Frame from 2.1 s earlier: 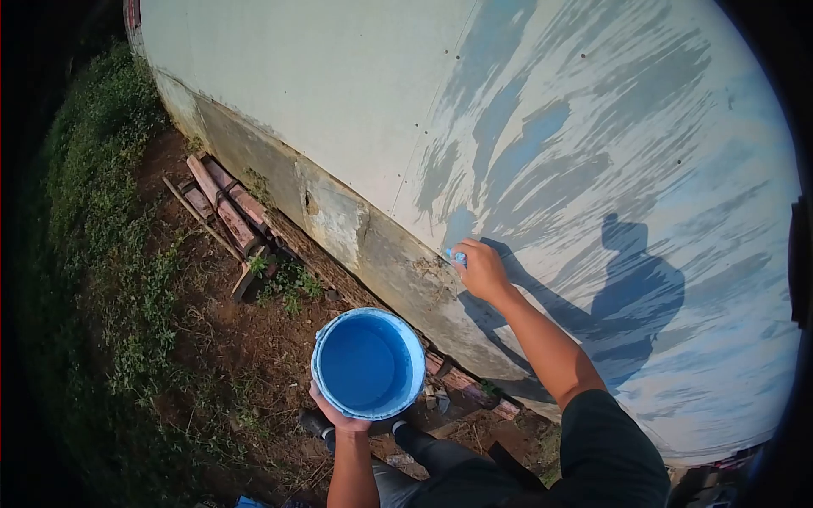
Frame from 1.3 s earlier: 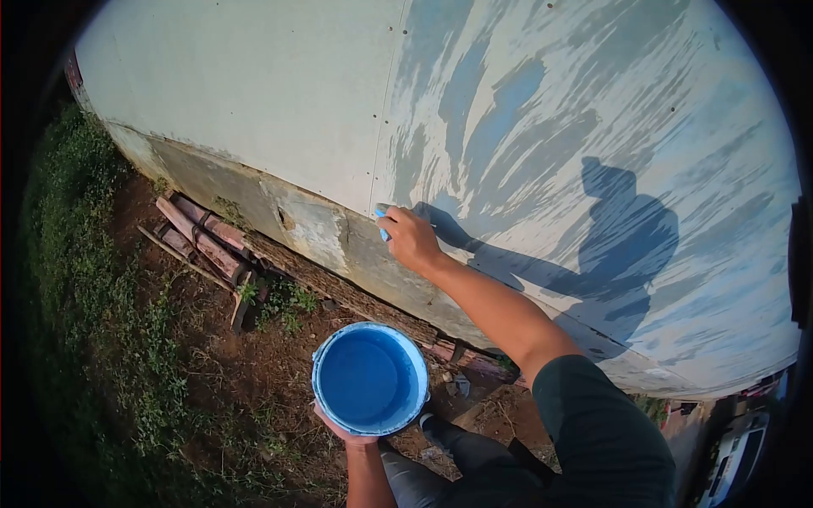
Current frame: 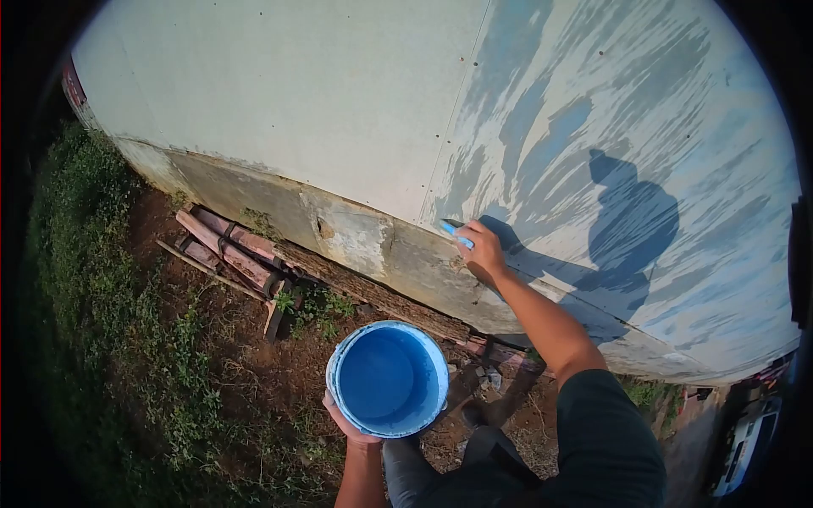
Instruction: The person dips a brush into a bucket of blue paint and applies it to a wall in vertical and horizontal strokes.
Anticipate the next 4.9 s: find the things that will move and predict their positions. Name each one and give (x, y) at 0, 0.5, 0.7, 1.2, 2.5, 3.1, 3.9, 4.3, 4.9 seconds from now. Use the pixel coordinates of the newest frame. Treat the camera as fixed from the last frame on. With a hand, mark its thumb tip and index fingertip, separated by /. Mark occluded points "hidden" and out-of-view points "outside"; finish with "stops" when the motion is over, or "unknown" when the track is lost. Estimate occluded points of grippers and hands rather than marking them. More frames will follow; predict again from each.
blue paint-splattered bucket: (387, 378) (424, 379) (444, 383) (481, 402) (478, 416) (293, 394) (355, 171) outside (495, 14)
blue-handled paintbrush: (455, 232) (539, 263) (587, 255) (576, 276) (627, 442) (294, 480) hidden hidden hidden
left hand: (330, 384)/(356, 358) (386, 409)/(405, 375) (412, 422)/(432, 382) (452, 444)/(466, 403) (408, 481)/(421, 419) (233, 435)/(249, 385) (252, 225)/(348, 163) (313, 7)/outside (375, 23)/(478, 18)
right hand: (460, 243)/(459, 234) (540, 275)/(540, 268) (580, 273)/(583, 269) (575, 287)/(575, 283) (620, 447)/(636, 439) (330, 486)/(324, 471) unknown

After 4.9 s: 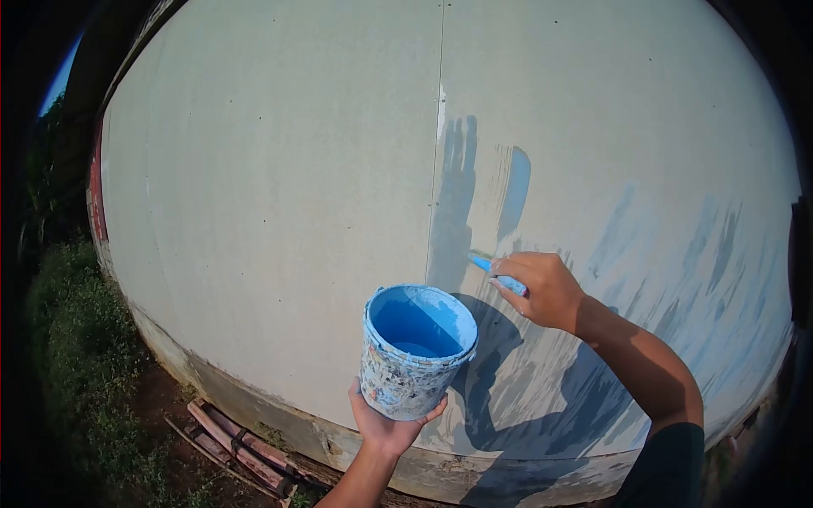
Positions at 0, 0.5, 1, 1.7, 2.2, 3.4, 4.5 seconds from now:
blue paint-splattered bucket: (415, 352) (415, 362) (431, 370) (432, 349) (447, 352) (397, 373) (402, 365)
blue-handled paintbrush: (493, 269) (495, 152) (525, 137) (601, 134) (580, 254) (501, 104) (489, 276)
left hand: (362, 373)/(409, 352) (379, 391)/(420, 365) (398, 399)/(437, 370) (400, 379)/(440, 351) (412, 380)/(451, 354) (354, 403)/(394, 375) (358, 387)/(396, 364)
right hand: (507, 278)/(498, 263) (495, 166)/(500, 166) (525, 153)/(521, 142) (600, 157)/(595, 147) (583, 261)/(581, 251) (506, 120)/(497, 112) (489, 279)/(492, 268)

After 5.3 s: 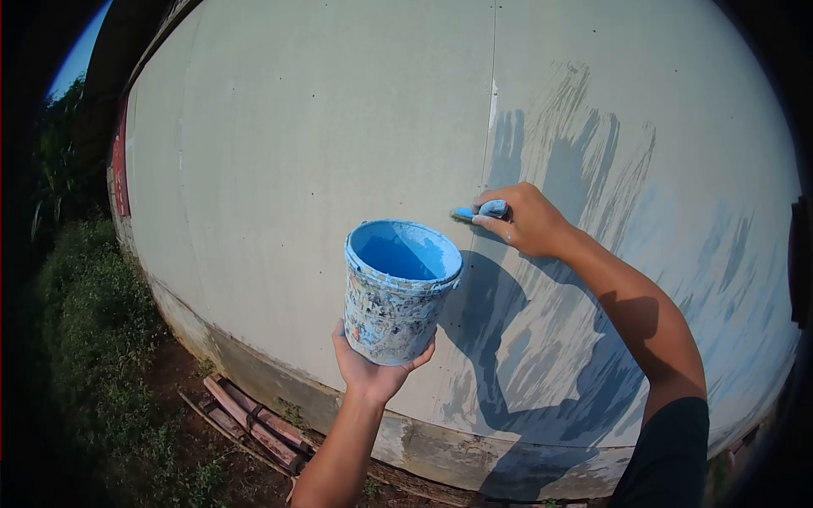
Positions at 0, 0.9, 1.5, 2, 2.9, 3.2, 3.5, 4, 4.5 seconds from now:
blue paint-splattered bucket: (399, 292) (382, 387) (450, 370) (567, 317) (629, 278) (624, 274) (616, 274) (589, 300) (536, 348)
blue-handled paintbrush: (478, 212) (393, 386) (508, 361) (667, 256) (691, 195) (705, 96) (675, 158) (683, 220) (623, 325)
left hand: (346, 319)/(394, 297) (322, 391)/(359, 375) (398, 382)/(445, 367) (528, 342)/(566, 319) (596, 305)/(624, 275) (591, 303)/(616, 276) (582, 301)/(607, 277) (555, 320)/(583, 298) (485, 367)/(520, 339)
right hand: (482, 222)/(483, 214) (393, 398)/(389, 381) (520, 374)/(504, 354) (665, 271)/(662, 254) (695, 200)/(693, 193) (705, 113)/(703, 106) (680, 167)/(678, 163) (687, 231)/(677, 217) (627, 338)/(620, 323)

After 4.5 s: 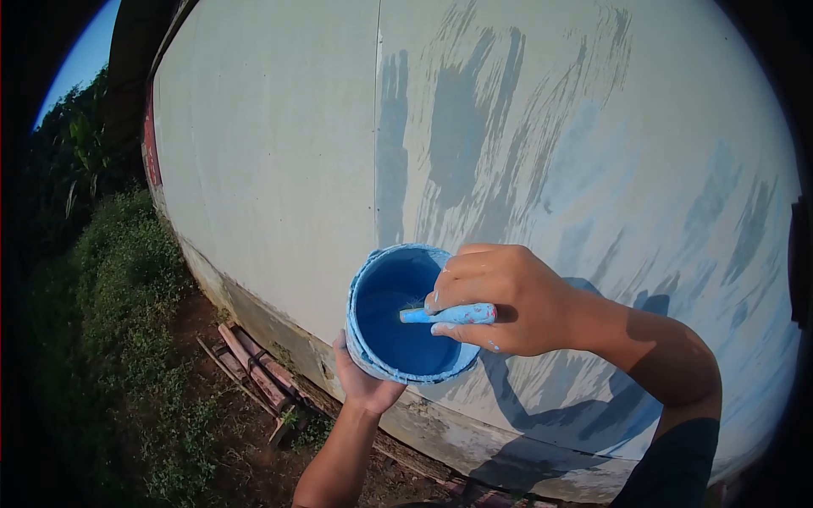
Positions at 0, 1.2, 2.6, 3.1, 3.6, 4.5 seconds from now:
blue paint-splattered bucket: (410, 315) (287, 368) (299, 304) (273, 252) (261, 249) (255, 266)
blue-handled paintbrush: (441, 315) (274, 357) (281, 303) (225, 139) (278, 93) (310, 162)
left hand: (341, 323)/(392, 302) (238, 366)/(272, 353) (261, 316)/(296, 302) (240, 267)/(271, 253) (231, 264)/(260, 251) (218, 277)/(254, 267)
right hand: (444, 334)/(433, 311) (278, 357)/(282, 348) (293, 330)/(281, 316) (230, 151)/(223, 137) (286, 101)/(279, 97) (311, 168)/(310, 158)

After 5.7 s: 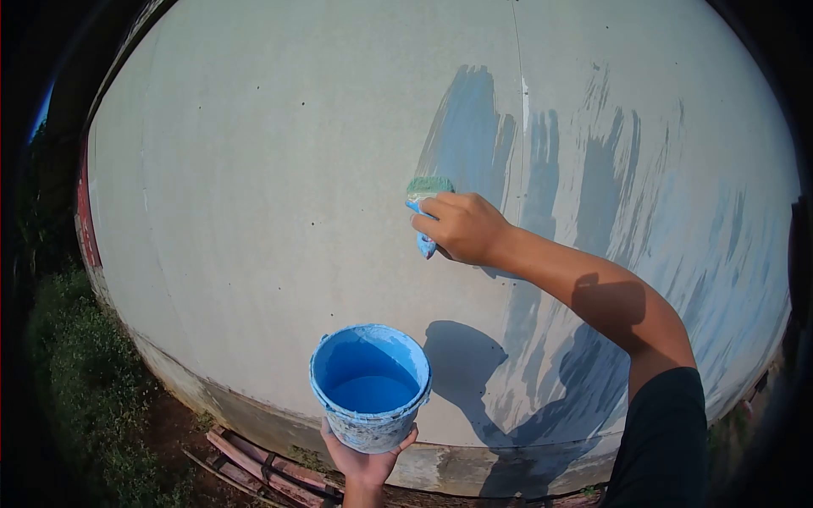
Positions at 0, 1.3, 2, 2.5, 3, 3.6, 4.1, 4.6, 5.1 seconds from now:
blue paint-splattered bucket: (370, 386) (359, 394) (368, 397) (371, 398) (378, 394) (380, 396) (382, 407) (381, 435) (388, 487)
blue-handled paintbrush: (426, 213) (394, 149) (448, 186) (497, 151) (476, 273) (480, 317) (472, 350) (513, 245) (472, 411)
left hand: (327, 415)/(375, 386) (311, 423)/(353, 394) (317, 422)/(359, 396) (320, 424)/(362, 396) (326, 419)/(368, 394) (326, 419)/(369, 396) (326, 429)/(366, 406) (343, 459)/(370, 436) outside/(351, 484)
right hand: (425, 225)/(424, 218) (399, 164)/(396, 164) (455, 205)/(447, 194) (498, 175)/(492, 160) (491, 280)/(477, 272) (496, 329)/(483, 321) (482, 360)/(472, 352) (509, 255)/(507, 246) (477, 409)/(473, 402)

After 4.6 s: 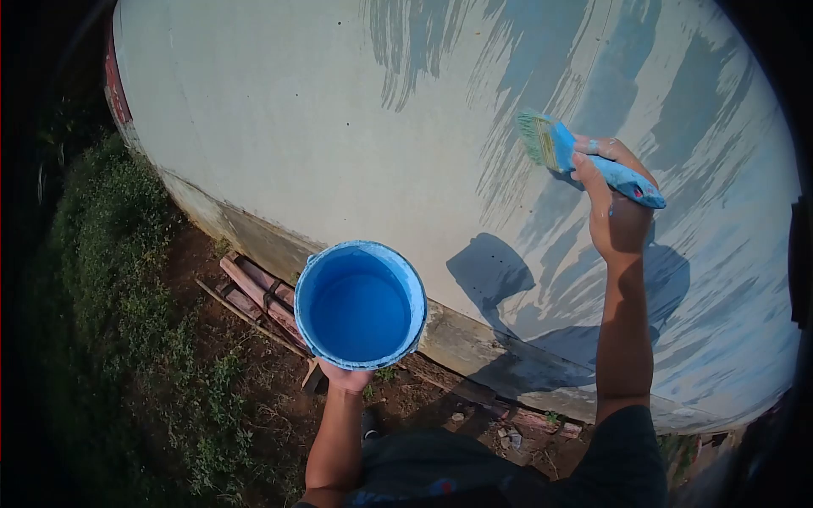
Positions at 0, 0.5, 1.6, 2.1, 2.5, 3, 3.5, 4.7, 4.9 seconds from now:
blue paint-splattered bucket: (360, 305) (350, 365) hidden (353, 390) (349, 352) (366, 326) (378, 315) (333, 341) (328, 349)
blue-handled paintbrush: (582, 156) (442, 345) (401, 415) (432, 378) (413, 349) (404, 337) (393, 336) (454, 229) (499, 153)
left hand: (315, 325)/(349, 303) (290, 387)/(315, 356) unknown
right hand: (571, 166)/(573, 153) (448, 346)/(447, 335) (398, 421)/(397, 411) (453, 368)/(450, 361) (419, 352)/(419, 351) (416, 334)/(413, 327) (401, 350)/(394, 338) (463, 251)/(452, 238) (493, 186)/(483, 176)

